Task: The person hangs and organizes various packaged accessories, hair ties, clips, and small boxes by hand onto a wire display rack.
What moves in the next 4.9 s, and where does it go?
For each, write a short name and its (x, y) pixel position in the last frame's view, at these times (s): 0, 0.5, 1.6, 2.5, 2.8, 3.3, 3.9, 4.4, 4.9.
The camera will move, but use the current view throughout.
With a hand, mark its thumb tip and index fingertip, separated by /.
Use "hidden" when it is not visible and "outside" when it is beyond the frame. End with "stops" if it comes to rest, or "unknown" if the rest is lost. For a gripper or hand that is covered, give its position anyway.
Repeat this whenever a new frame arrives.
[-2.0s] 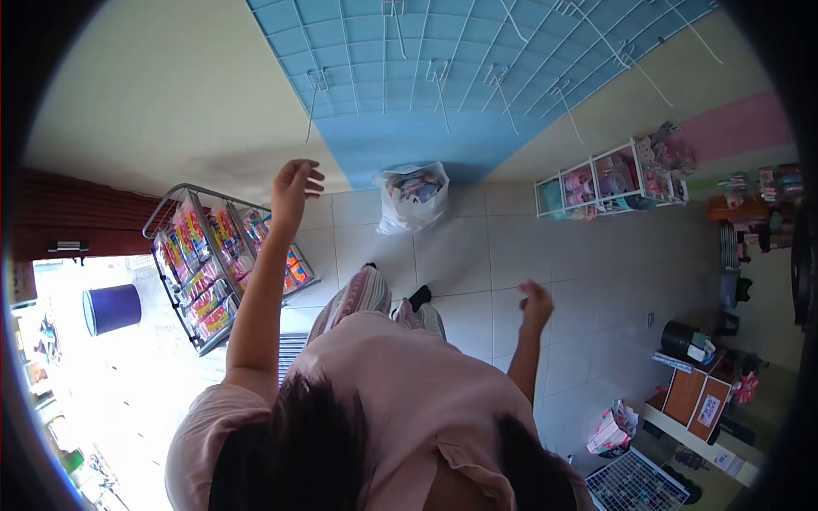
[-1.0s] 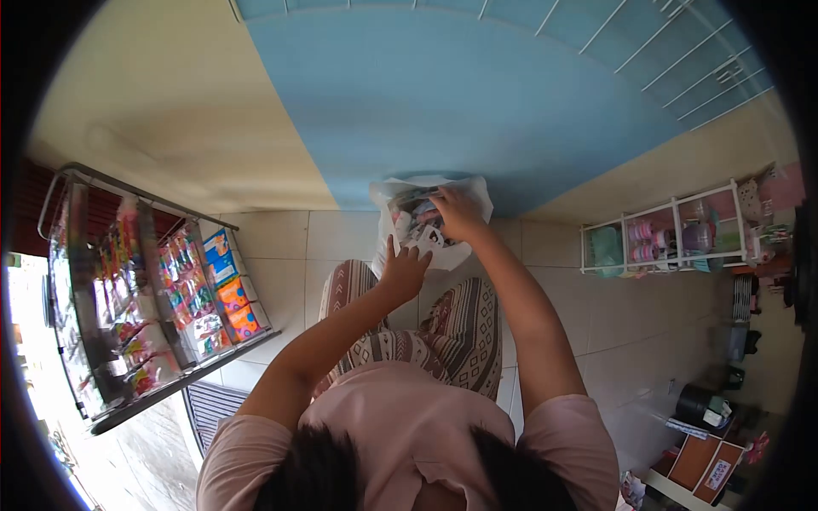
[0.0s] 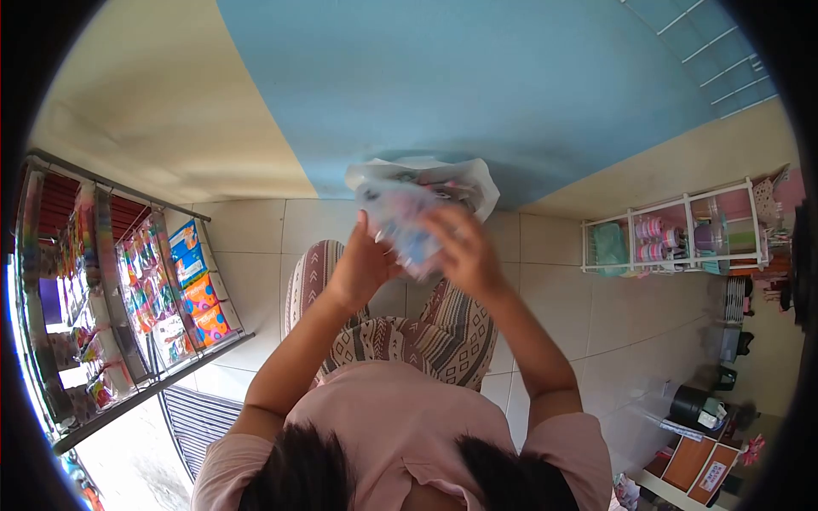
packaged blue hair bow: hidden (422, 217) (412, 245) (357, 327) (351, 313) (367, 297) (395, 272) (420, 277) (475, 243)
packaged pink scrunchie bow: hidden (355, 237) (342, 255) (322, 325) (316, 311) (335, 286) (368, 245) (370, 272) (396, 247)
packaged teal scrunchie bow: hidden hidden hidden hidden hidden hidden (350, 261) (342, 276) (361, 247)
packaged yellow scrunchie bow: hidden hidden hidden hidden hidden (376, 297) (334, 300) (325, 322) (337, 292)
left hand: (368, 213)/(406, 217) (344, 245)/(358, 232) (318, 262)/(353, 232) (298, 316)/(333, 295) (291, 307)/(324, 290) (334, 261)/(346, 243) (311, 279)/(351, 250) (312, 272)/(362, 252) (325, 259)/(382, 229)
right hand: (438, 244)/(423, 217) (443, 209)/(452, 186) (430, 234)/(416, 221) (388, 190)/(388, 185) (407, 181)/(403, 173) (406, 291)/(413, 296) (406, 313)/(406, 296) (426, 219)/(411, 228) (513, 216)/(500, 207)

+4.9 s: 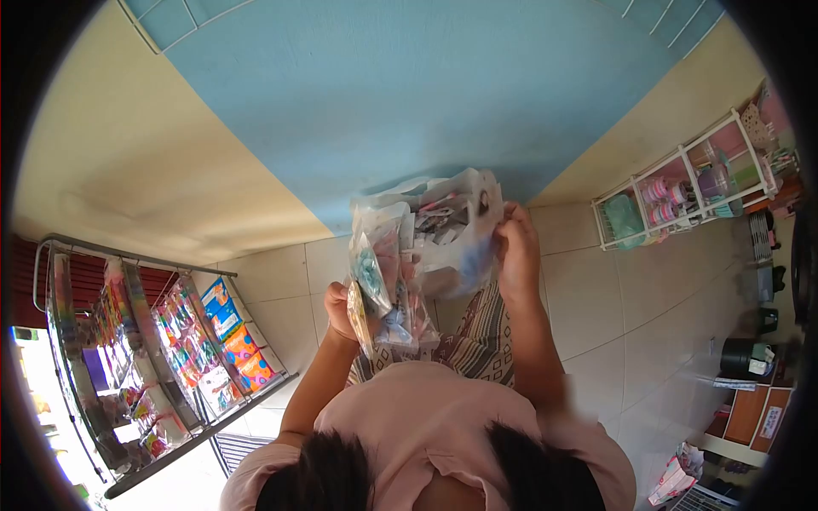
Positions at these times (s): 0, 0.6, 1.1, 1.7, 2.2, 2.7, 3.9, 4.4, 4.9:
packaged pink scrunchie bow: (404, 268) (565, 52) hidden hidden hidden hidden hidden hidden hidden
packaged teal scrunchie bow: (373, 275) (319, 329) hidden hidden hidden hidden hidden hidden hidden
packaged yellow scrunchie bow: (359, 318) (176, 369) hidden hidden hidden hidden hidden hidden hidden
left hand: (343, 291)/(389, 255) (126, 75)/outside unknown

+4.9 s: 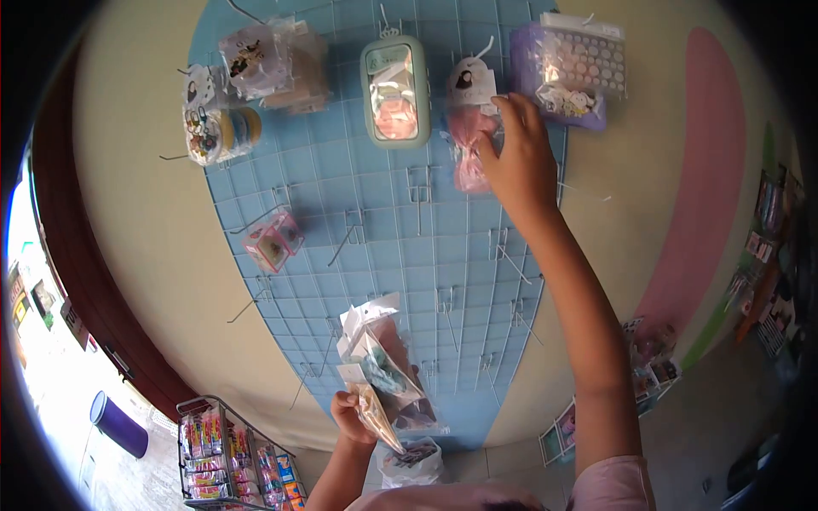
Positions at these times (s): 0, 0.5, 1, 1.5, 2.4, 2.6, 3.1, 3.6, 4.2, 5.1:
packaged floral and blue bow set: hidden (447, 392) (443, 362) (450, 333) (512, 132) (514, 133) (512, 142) (476, 166) stops
packaged pink scrunchie bow: (387, 342) (409, 330) (416, 331) (401, 321) (422, 337) (418, 339) (419, 343) (411, 304) (505, 108) (493, 92)
packaged teal scrunchie bow: (386, 372) (411, 360) (427, 367) (433, 371) (439, 389) (437, 392) (438, 397) (444, 370) (467, 376) (452, 359)
packaged yellow scrunchie bow: (376, 414) (398, 405) (413, 397) (409, 400) (405, 416) (404, 418) (405, 423) (407, 397) (431, 398) (411, 388)
left hand: (350, 397)/(377, 360) (374, 390)/(399, 361) (389, 386)/(410, 363) (386, 388)/(406, 362) (381, 406)/(401, 381) (381, 408)/(400, 383) (382, 412)/(400, 381) (380, 391)/(391, 343) (405, 395)/(422, 340) (382, 388)/(401, 325)
right hand: (487, 135)/(500, 103) (425, 346)/(431, 334) (431, 348)/(428, 320) (445, 336)/(458, 304) (526, 90)/(531, 64) (528, 95)/(533, 70) (523, 102)/(525, 80) (467, 259)/(478, 259) (550, 93)/(564, 66) (529, 73)/(531, 55)

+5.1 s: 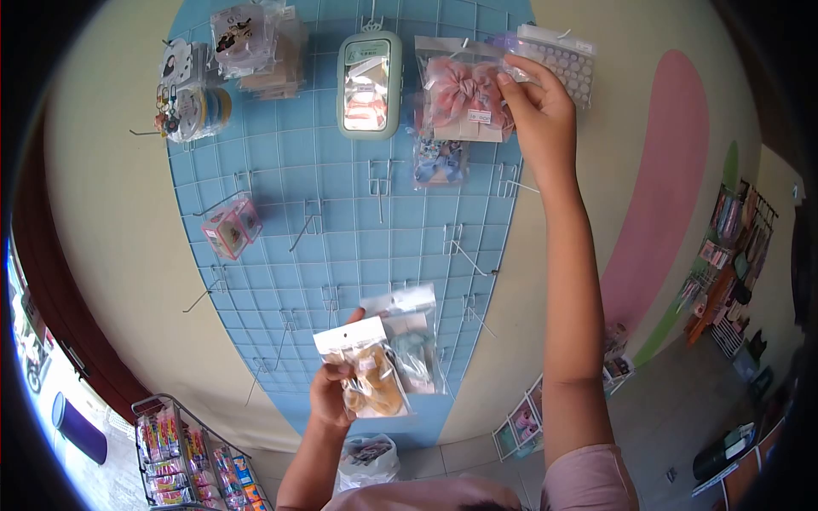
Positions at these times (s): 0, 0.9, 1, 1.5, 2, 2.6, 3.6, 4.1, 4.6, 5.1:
packaged pink scrunchie bow: (465, 92) (536, 145) (530, 140) (522, 132) (542, 123) (522, 95) (473, 102) (474, 99) (472, 99) (460, 106)
packaged teal scrunchie bow: (412, 347) (473, 87) (467, 91) (466, 99) hidden hidden hidden hidden hidden hidden
packaged yellow scrunchie bow: (372, 377) (381, 174) (354, 170) (392, 94) (473, 98) (459, 98) (425, 113) (423, 113) stops
left hand: (344, 376)/(359, 314) (350, 134)/(383, 96) (317, 117)/(346, 99) (390, 29)/(382, 39) (469, 45)/(454, 49) (451, 34)/(452, 47) (433, 46)/(411, 46) (436, 45)/(424, 47) (435, 41)/(424, 41) (379, 94)/(373, 80)
right hand: (502, 77)/(506, 62) (526, 64)/(510, 76) (515, 63)/(508, 81) (494, 62)/(486, 83) (558, 45)/(535, 68) (551, 36)/(542, 57) (497, 41)/(500, 70) (506, 44)/(505, 74) (502, 42)/(508, 77) (521, 99)/(522, 111)

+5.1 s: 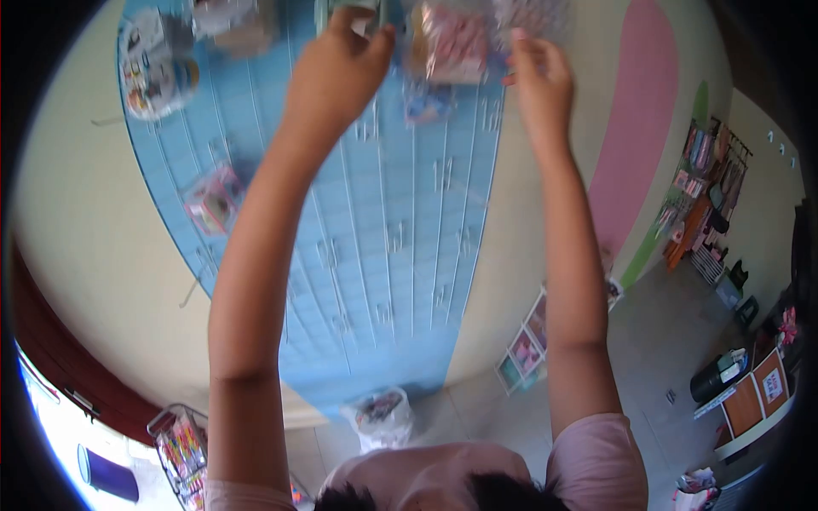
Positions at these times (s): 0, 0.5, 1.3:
left hand: (378, 31)/(365, 20) (312, 411)/(320, 409) (378, 438)/(372, 426)
right hand: (518, 34)/(514, 46) (495, 374)/(496, 369) (400, 429)/(398, 419)

